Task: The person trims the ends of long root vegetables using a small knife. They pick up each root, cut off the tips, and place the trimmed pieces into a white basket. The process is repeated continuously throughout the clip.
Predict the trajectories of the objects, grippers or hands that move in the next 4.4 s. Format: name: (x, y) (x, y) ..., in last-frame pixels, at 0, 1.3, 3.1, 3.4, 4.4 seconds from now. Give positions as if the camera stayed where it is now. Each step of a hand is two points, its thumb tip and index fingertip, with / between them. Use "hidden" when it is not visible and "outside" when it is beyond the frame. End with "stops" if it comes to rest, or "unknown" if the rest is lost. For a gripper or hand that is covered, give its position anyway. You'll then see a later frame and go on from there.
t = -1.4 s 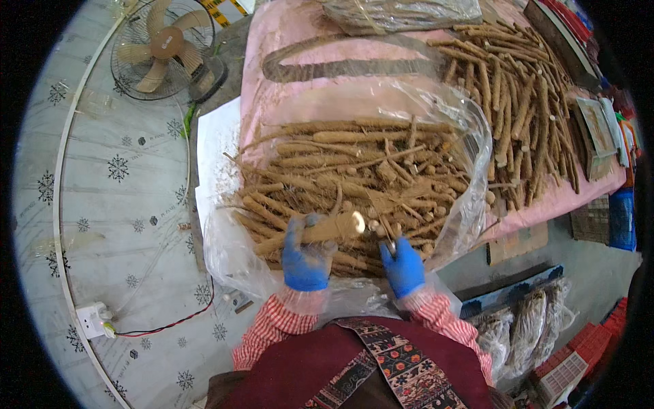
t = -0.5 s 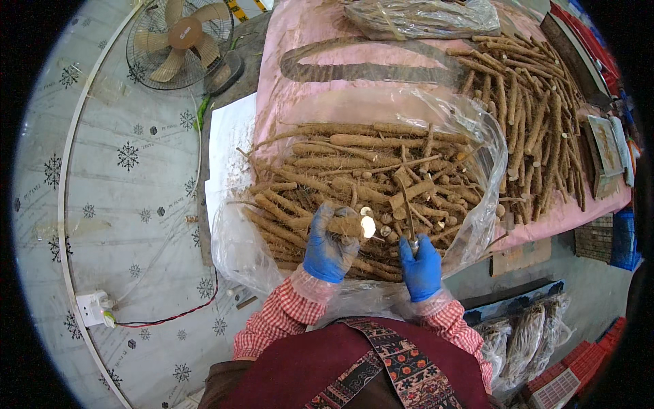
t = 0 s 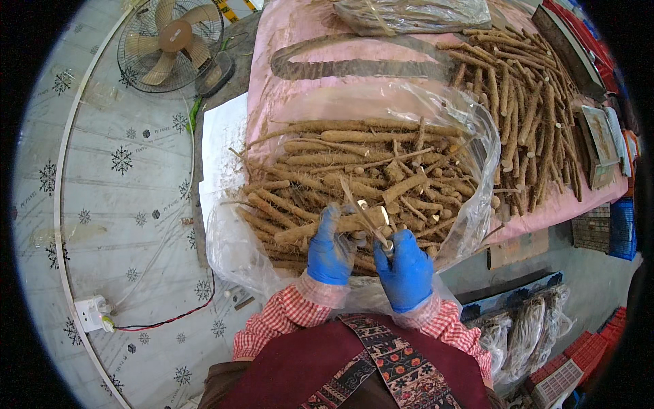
small curved knife: (366, 220) (420, 221) outside (459, 386) (451, 215)
short thick brown root: (331, 226) (355, 226) hidden hidden hidden
left hand: (327, 208)/(345, 204) (334, 215)/(345, 209) (369, 204)/(370, 205) (336, 211)/(337, 207) (380, 238)/(389, 219)
right hand: (377, 249)/(391, 240) (394, 248)/(404, 239) outside (439, 384)/(437, 384) (421, 235)/(425, 234)

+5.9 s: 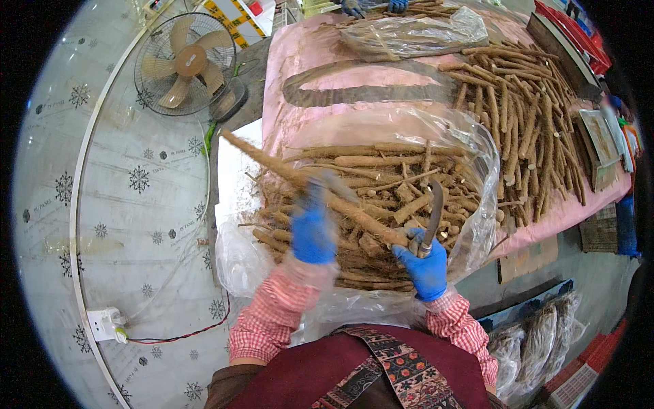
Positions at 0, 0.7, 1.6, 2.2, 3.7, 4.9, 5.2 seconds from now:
small curved knife: (434, 217) (425, 248) (444, 229) (450, 214) (443, 237) (600, 179) (562, 157)
long tapered brown root: (322, 194) (344, 234) (331, 222) (359, 236) (372, 239) (526, 127) (526, 127)
left hand: (325, 184)/(333, 177) (357, 222)/(369, 217) (373, 233)/(385, 236) (351, 210)/(382, 218) (375, 251)/(376, 225) (359, 258)/(353, 250) (338, 326)/(331, 321)
right hand: (397, 248)/(407, 241) (418, 250)/(427, 257) (412, 260)/(414, 263) (431, 247)/(428, 246) (436, 241)/(445, 240) (571, 191)/(567, 182) (544, 178)/(544, 174)

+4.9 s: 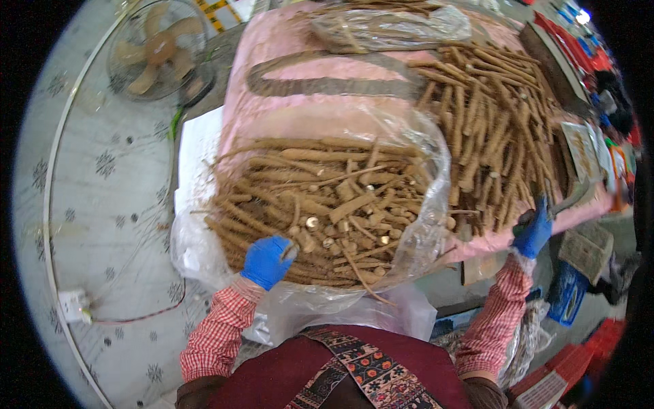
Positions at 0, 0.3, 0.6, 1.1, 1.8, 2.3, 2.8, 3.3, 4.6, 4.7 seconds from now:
small curved knife: (572, 196) (531, 168) (500, 202) (302, 265) (345, 240) (349, 238) (325, 251) (354, 241) (385, 246) (385, 249)
thick hairy brown root: hidden hidden hidden (211, 265) (191, 247) (208, 259) (235, 247) (211, 254) (258, 224) (253, 227)
left hand: (297, 254)/(292, 245) (281, 318)/(275, 313) (259, 259)/(263, 247) (286, 269)/(282, 243) (250, 248)/(254, 231) (278, 247)/(291, 239) (276, 239)/(292, 229) (294, 272)/(303, 253) (275, 195)/(284, 209) (289, 201)/(297, 209)
right hand: (537, 205)/(533, 194) (507, 188)/(508, 183) (460, 216)/(459, 208) (316, 285)/(327, 279) (336, 268)/(339, 267) (319, 265)/(321, 247) (323, 262)/(333, 258) (344, 261)/(330, 272) (347, 273)/(348, 269) (347, 276)/(349, 272)

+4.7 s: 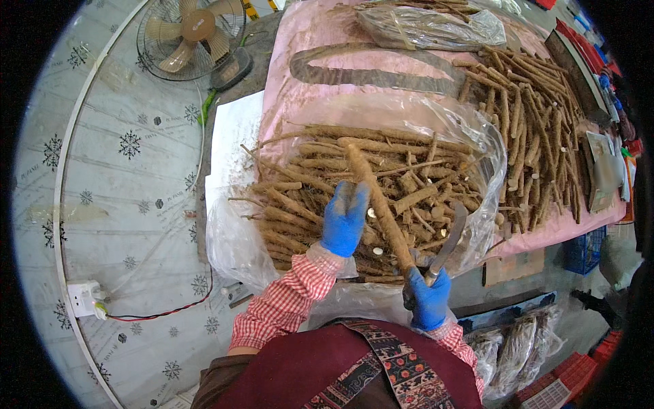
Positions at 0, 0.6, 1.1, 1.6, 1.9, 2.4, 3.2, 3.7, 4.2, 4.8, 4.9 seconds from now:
small curved knife: (452, 240) (464, 233) (577, 210) (546, 182) (496, 208) (400, 238) (466, 215) (412, 232) (413, 213) (433, 240) (434, 236)
thick hairy brown root: (380, 207) (426, 193) (571, 160) (569, 155) (568, 152) (566, 146) (566, 146) (566, 146) (566, 146) hidden hidden
long slender brown root: hidden hidden hidden hidden hidden (316, 244) (350, 239) (339, 236) (268, 167) (315, 207) (308, 203)
left hand: (361, 188)/(364, 197) (417, 243)/(403, 241) (355, 220)/(348, 217) (330, 242)/(320, 236) (338, 241)/(336, 226) (304, 259)/(308, 238) (377, 257)/(380, 232) (401, 245)/(399, 225) (271, 168)/(339, 152) (274, 155)/(288, 148) (340, 210)/(347, 207)
right hand: (414, 267)/(413, 263) (432, 261)/(428, 260) (554, 210)/(555, 210) (522, 201)/(524, 192) (473, 228)/(474, 224) (402, 253)/(408, 238) (441, 242)/(439, 241) (412, 254)/(425, 255) (398, 239)/(395, 233) (402, 274)/(401, 261) (398, 270)/(399, 252)

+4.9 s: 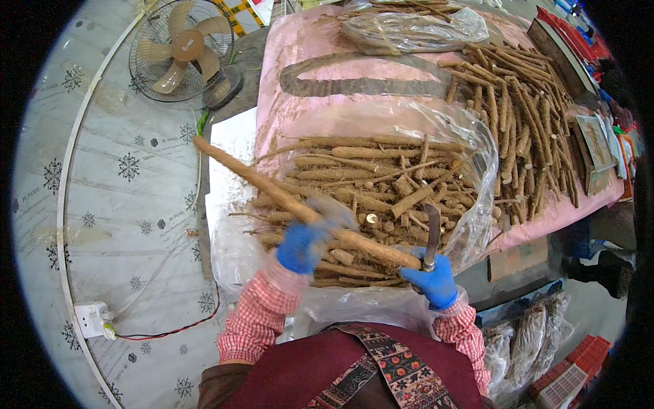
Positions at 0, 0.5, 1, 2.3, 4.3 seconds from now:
small curved knife: (432, 235) (408, 255) (411, 234) (409, 242) (429, 255)
long slender brown root: (307, 213) (318, 237) (328, 239) (349, 203) (360, 209)
left hand: (338, 217)/(345, 214) (357, 224)/(365, 220) (358, 229)/(371, 224) (366, 239)/(371, 247) (317, 146)/(320, 157)
right hand: (400, 271)/(400, 254) (403, 254)/(413, 258) (404, 251)/(409, 250) (386, 269)/(393, 268) (403, 284)/(416, 274)

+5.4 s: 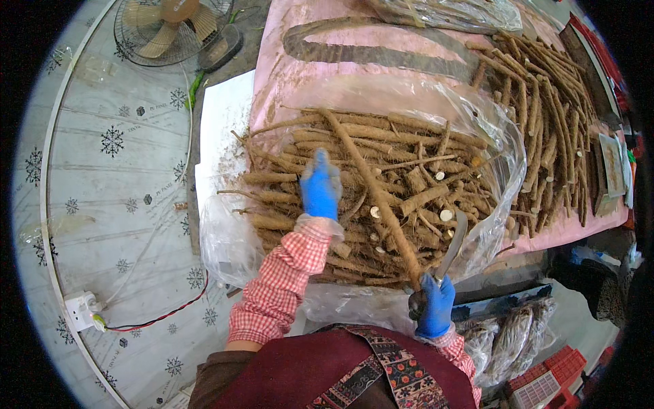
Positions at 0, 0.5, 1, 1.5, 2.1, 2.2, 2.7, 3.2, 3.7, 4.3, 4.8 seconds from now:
small curved knife: (453, 245) (435, 240) (438, 238) (445, 250) (439, 262) (454, 246) (531, 223) (389, 240) (374, 241) (453, 235) (517, 225)
long slender brown root: (376, 194) (373, 185) (371, 186) (370, 190) (364, 193) (373, 188) (400, 207) (374, 216) (308, 175) (424, 151) (500, 205)
cut brown root piece: hidden hidden hidden hidden hidden hidden hidden hidden (402, 181) (440, 160) (496, 195)
left hand: (322, 155)/(336, 170) (385, 213)/(387, 214) (379, 221)/(390, 230) (374, 231)/(376, 246) (352, 211)/(349, 216) (331, 190)/(325, 183) (364, 214)/(374, 188) (355, 232)/(350, 213) (322, 191)/(322, 174) (432, 166)/(422, 142) (508, 185)/(511, 184)
right hand: (424, 274)/(421, 276) (417, 267)/(400, 277) (420, 263)/(402, 272) (404, 269)/(417, 262) (403, 274)/(418, 260) (414, 268)/(427, 256) (504, 241)/(491, 247) (385, 255)/(395, 259) (373, 262)/(384, 262) (426, 253)/(422, 254) (478, 250)/(481, 231)

